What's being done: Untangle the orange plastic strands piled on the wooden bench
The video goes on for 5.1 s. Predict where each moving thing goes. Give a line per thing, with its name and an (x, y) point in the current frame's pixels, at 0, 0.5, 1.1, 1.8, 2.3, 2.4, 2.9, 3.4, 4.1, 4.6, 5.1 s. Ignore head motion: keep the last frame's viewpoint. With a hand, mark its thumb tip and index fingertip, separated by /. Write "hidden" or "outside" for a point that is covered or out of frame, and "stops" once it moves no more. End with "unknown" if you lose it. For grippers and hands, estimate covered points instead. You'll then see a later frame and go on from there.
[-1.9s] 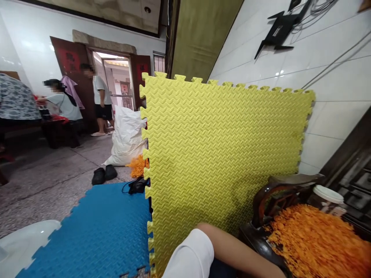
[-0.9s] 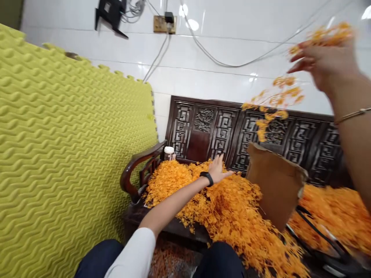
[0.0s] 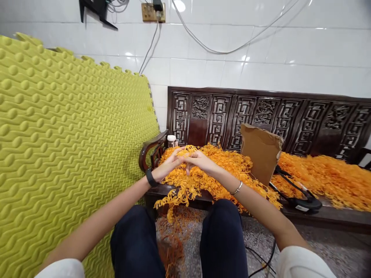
orange plastic branched strand: (181, 185) (171, 205) (154, 202) (155, 196) (164, 197) (164, 201) (158, 191) (162, 191) (159, 193) (159, 190) (160, 187)
left hand: (183, 158)/(185, 149) (170, 176)/(173, 179) (174, 171)/(173, 176) (178, 174)/(178, 177) (173, 168)/(173, 170) (174, 170)/(175, 174) (176, 171)/(173, 168) (173, 171)/(171, 168) (176, 174)/(169, 166) (175, 173)/(172, 177) (175, 172)/(175, 175)
right hand: (181, 160)/(182, 167) (181, 193)/(171, 185) (173, 171)/(173, 172) (181, 172)/(182, 173) (181, 157)/(182, 159) (189, 152)/(190, 154) (192, 157)/(193, 156) (181, 159)/(180, 159) (172, 172)/(173, 172) (173, 173)/(172, 171) (176, 168)/(177, 170)

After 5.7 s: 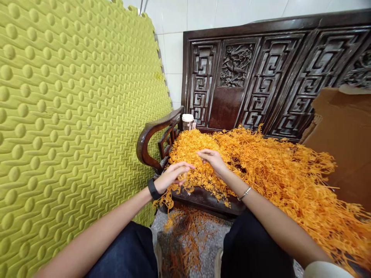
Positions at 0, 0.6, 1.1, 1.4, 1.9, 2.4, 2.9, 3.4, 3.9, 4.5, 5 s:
orange plastic branched strand: (168, 198) (174, 197) (164, 200) (173, 206) (169, 203) (180, 203) (176, 201) (184, 197) (182, 191) (186, 193) (183, 193)
left hand: (189, 169)/(194, 169) (189, 169)/(185, 166) (192, 169)/(191, 175) (191, 180)/(188, 182) (181, 173)/(180, 181) (189, 171)/(192, 163) (184, 168)/(179, 164) (184, 165)/(173, 166) (160, 182)/(166, 181) (118, 152)/(119, 152) (187, 181)/(187, 167)
right hand: (199, 155)/(199, 156) (186, 174)/(187, 171) (193, 167)/(196, 173) (198, 177)/(200, 182) (200, 157)/(203, 168) (205, 156)/(210, 155) (198, 155)/(200, 156) (180, 181)/(182, 180) (193, 164)/(195, 163) (190, 167)/(193, 166) (188, 172)/(186, 170)

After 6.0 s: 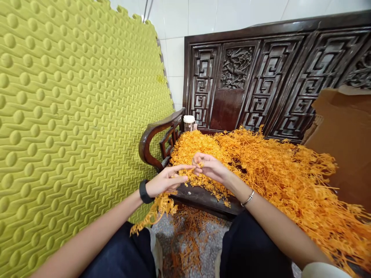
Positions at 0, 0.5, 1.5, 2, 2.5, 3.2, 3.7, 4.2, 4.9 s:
orange plastic branched strand: (161, 207) (170, 195) (178, 199) (184, 201) (182, 195) (184, 191) (182, 188) (182, 188) (174, 199)
left hand: (186, 179)/(192, 170) (175, 165)/(179, 167) (153, 186)/(140, 189) (143, 190)/(140, 190) unknown
right hand: (198, 164)/(198, 164) (199, 157)/(201, 146) (184, 183)/(185, 183) (184, 182)/(185, 183) (186, 170)/(188, 171) (189, 170)/(185, 164) (187, 172)/(185, 167) (187, 174)/(184, 169) (187, 175)/(190, 171)

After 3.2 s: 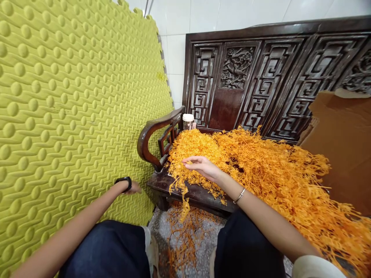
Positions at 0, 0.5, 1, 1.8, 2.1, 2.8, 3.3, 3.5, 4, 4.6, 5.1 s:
orange plastic branched strand: (181, 188) (179, 185) (179, 185) (171, 196) (165, 210) (176, 190) (183, 189) (181, 187) (184, 198) (176, 195) (176, 190)
left hand: (140, 192)/(135, 195) (144, 188)/(140, 190) (141, 166)/(136, 172) (184, 171)/(183, 167) (183, 171)/(182, 174) (181, 164)/(183, 161) (179, 158)/(182, 156) (178, 158)/(181, 158) (192, 175)/(186, 171) (188, 170)/(185, 179) (187, 170)/(186, 174)
right hand: (186, 168)/(183, 162) (185, 170)/(182, 164) (185, 172)/(182, 167) (185, 172)/(187, 168) (187, 172)/(187, 171) (202, 152)/(204, 147) (188, 168)/(187, 168) (186, 178)/(187, 171) (187, 169)/(188, 166) (188, 167)/(188, 169) (190, 163)/(190, 162)

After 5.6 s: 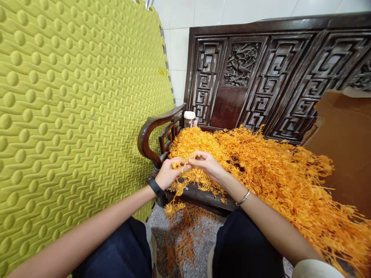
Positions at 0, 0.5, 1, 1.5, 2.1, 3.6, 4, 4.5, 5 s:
orange plastic branched strand: (181, 185) (179, 191) (172, 190) (169, 190) (166, 190) (175, 195) (167, 201) stops
left hand: (191, 168)/(190, 167) (192, 170)/(189, 171) (187, 173)/(189, 175) (184, 173)/(185, 174) (185, 160)/(182, 164) (192, 174)/(189, 163) (190, 175)/(188, 179) (184, 172)/(183, 178) (185, 172)/(183, 179)
right hand: (190, 162)/(191, 162) (190, 163)/(191, 163) (192, 165)/(193, 166) (192, 163)/(193, 164) (204, 151)/(207, 147) (187, 167)/(189, 163) (186, 162)/(188, 166) (187, 169)/(186, 166) (189, 166)/(189, 170)

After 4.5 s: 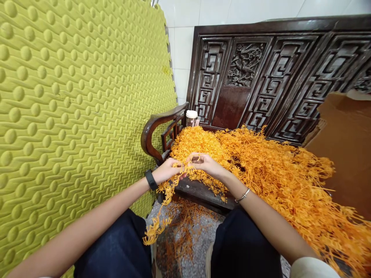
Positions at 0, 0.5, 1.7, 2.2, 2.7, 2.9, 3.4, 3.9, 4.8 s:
left hand: (186, 170)/(184, 175) (188, 169)/(185, 176) (179, 162)/(179, 161) (190, 171)/(177, 166) (191, 173)/(185, 175) (190, 175)/(184, 178) (185, 171)/(175, 173) (187, 160)/(184, 166) (187, 160)/(181, 166)
right hand: (189, 166)/(188, 163) (192, 164)/(191, 167) (184, 168)/(185, 168) (187, 165)/(187, 164) (187, 165)/(188, 167) (188, 165)/(189, 167) (196, 160)/(196, 162) (208, 145)/(213, 140) (187, 165)/(185, 165)

